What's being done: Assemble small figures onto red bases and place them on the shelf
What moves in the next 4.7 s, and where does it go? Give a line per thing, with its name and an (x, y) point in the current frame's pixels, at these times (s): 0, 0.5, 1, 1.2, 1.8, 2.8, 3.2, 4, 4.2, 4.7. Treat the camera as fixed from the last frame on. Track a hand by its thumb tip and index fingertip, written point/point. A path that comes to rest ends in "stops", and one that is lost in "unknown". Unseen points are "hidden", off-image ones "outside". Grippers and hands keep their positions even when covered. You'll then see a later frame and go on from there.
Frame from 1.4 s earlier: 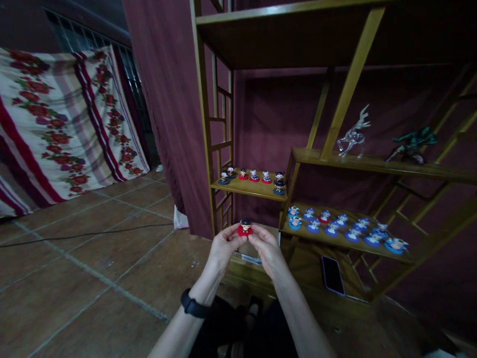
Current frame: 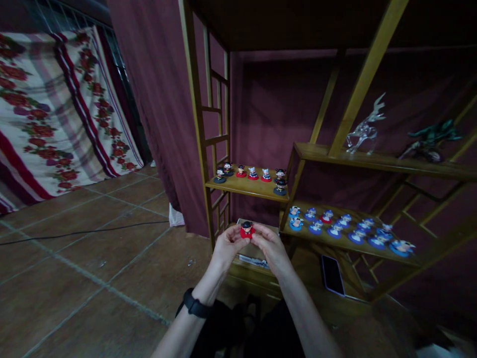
black-haired figurine on red base: (247, 230) (246, 232) (246, 235) (245, 235) (247, 236) (263, 253) (266, 254) (260, 248) (260, 246) (254, 244)
left hand: (252, 240)/(247, 227) (249, 242)/(246, 230) (248, 245)/(246, 232) (248, 245)/(247, 233) (249, 247)/(244, 233) (254, 263)/(264, 249) (255, 264)/(265, 249) (259, 258)/(254, 241) (255, 253)/(252, 241) (252, 249)/(254, 242)
right hand: (255, 235)/(252, 225) (251, 240)/(249, 231) (250, 244)/(250, 232) (249, 244)/(251, 229) (250, 247)/(252, 232) (260, 257)/(263, 245) (262, 259)/(266, 246) (268, 255)/(268, 246) (265, 256)/(267, 244) (260, 255)/(262, 240)

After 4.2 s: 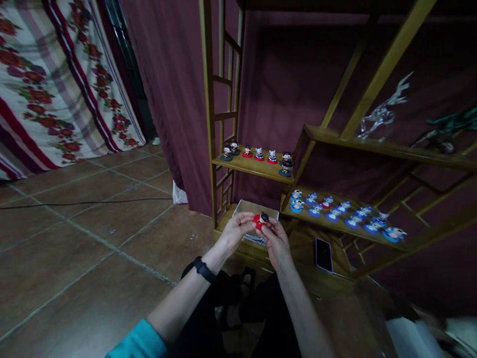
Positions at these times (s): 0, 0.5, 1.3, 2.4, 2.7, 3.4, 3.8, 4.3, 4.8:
black-haired figurine on red base: (262, 220) (256, 218) (258, 219) (250, 209) (248, 208) (247, 209) (249, 208) stops
left hand: (256, 225)/(255, 216) (254, 222)/(256, 217) (255, 223)/(254, 216) (250, 219)/(249, 208) (251, 218)/(242, 209) (246, 219)/(247, 208) (247, 218)/(248, 208) (250, 216)/(247, 205) (251, 215)/(250, 204)
right hand: (266, 228)/(268, 219) (262, 227)/(264, 215) (260, 224)/(259, 215) (257, 217)/(255, 207) (254, 216)/(252, 208) (253, 217)/(254, 207) (254, 216)/(254, 207) (256, 213)/(255, 205) (256, 212)/(256, 205)

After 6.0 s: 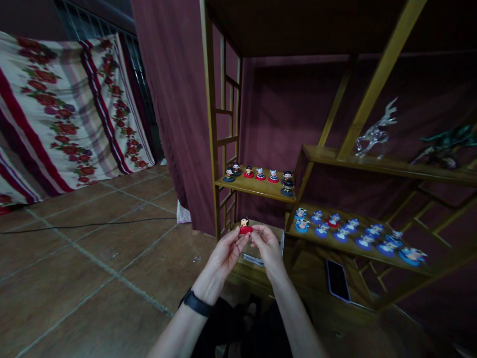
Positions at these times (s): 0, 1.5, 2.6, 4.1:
black-haired figurine on red base: (245, 226) (242, 227) (254, 217) (270, 178)
left hand: (240, 229)/(244, 228) (243, 236)/(238, 223) (257, 227)/(253, 213) (277, 187)/(271, 182)
right hand: (253, 233)/(252, 229) (247, 233)/(249, 221) (264, 225)/(264, 216) (288, 252)/(284, 246)

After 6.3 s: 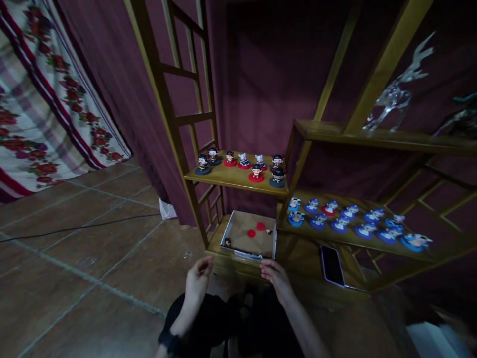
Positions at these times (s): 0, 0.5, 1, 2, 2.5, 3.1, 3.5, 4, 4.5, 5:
small black-haired figurine: (268, 231) (268, 231) (268, 231) (259, 236) (253, 240) (232, 254) (230, 262) (232, 268) (234, 269) (237, 275)
round red base: (261, 226) (261, 226) (252, 226) (214, 260) (218, 254) (221, 257) (221, 261) (223, 269) (223, 275) (226, 277)
left hand: (215, 264)/(214, 259) (209, 290)/(207, 287) (216, 273)/(215, 272) (216, 262)/(213, 264) (219, 259)/(218, 255) (220, 262)/(222, 259) (221, 267)/(223, 262) (222, 270)/(225, 269) (225, 275)/(229, 273) (228, 282)/(232, 275)

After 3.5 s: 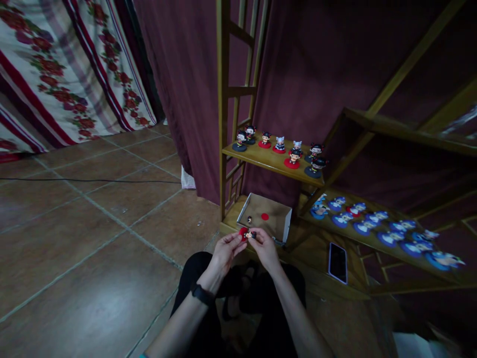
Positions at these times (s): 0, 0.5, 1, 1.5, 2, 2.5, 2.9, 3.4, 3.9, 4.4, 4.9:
small black-haired figurine: (250, 235) (252, 240) (254, 242) (257, 247) (257, 250) (242, 242) (246, 245) (248, 238) (245, 240) (249, 254) (251, 307)
round red base: (243, 233) (244, 240) (246, 244) (249, 247) (249, 251) (242, 253) (245, 258) (246, 253) (242, 254) (240, 263) (247, 302)
left hand: (242, 237)/(244, 234) (243, 240)/(245, 240) (248, 244)/(249, 244) (250, 250)/(252, 246) (251, 251)/(252, 250) (241, 246)/(243, 246) (245, 251)/(246, 251) (247, 246)/(246, 241) (247, 250)/(243, 241) (249, 264)/(242, 252) (243, 313)/(249, 295)
right hand: (250, 239)/(250, 231) (252, 245)/(249, 237) (255, 247)/(254, 239) (257, 252)/(255, 243) (258, 254)/(253, 245) (250, 253)/(250, 237) (247, 255)/(245, 246) (248, 248)/(247, 245) (246, 250)/(248, 248) (247, 264)/(247, 255) (260, 305)/(256, 300)

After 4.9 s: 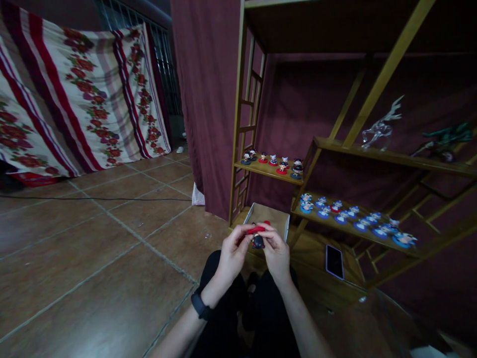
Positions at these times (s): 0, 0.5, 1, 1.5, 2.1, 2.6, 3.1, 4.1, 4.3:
small black-haired figurine: (257, 241) (254, 221) (255, 221) (257, 223) (264, 228) (269, 232) (260, 228) stops
left hand: (253, 238)/(256, 231) (253, 225)/(252, 222) (255, 222)/(253, 221) (255, 227)/(255, 221) (262, 232)/(267, 226) (260, 235)/(265, 229) (261, 233)/(258, 230) stops
right hand: (262, 240)/(260, 237) (256, 227)/(255, 224) (254, 225)/(254, 223) (257, 227)/(257, 224) (263, 234)/(268, 227) (264, 234)/(268, 229) (261, 233)/(261, 228) stops

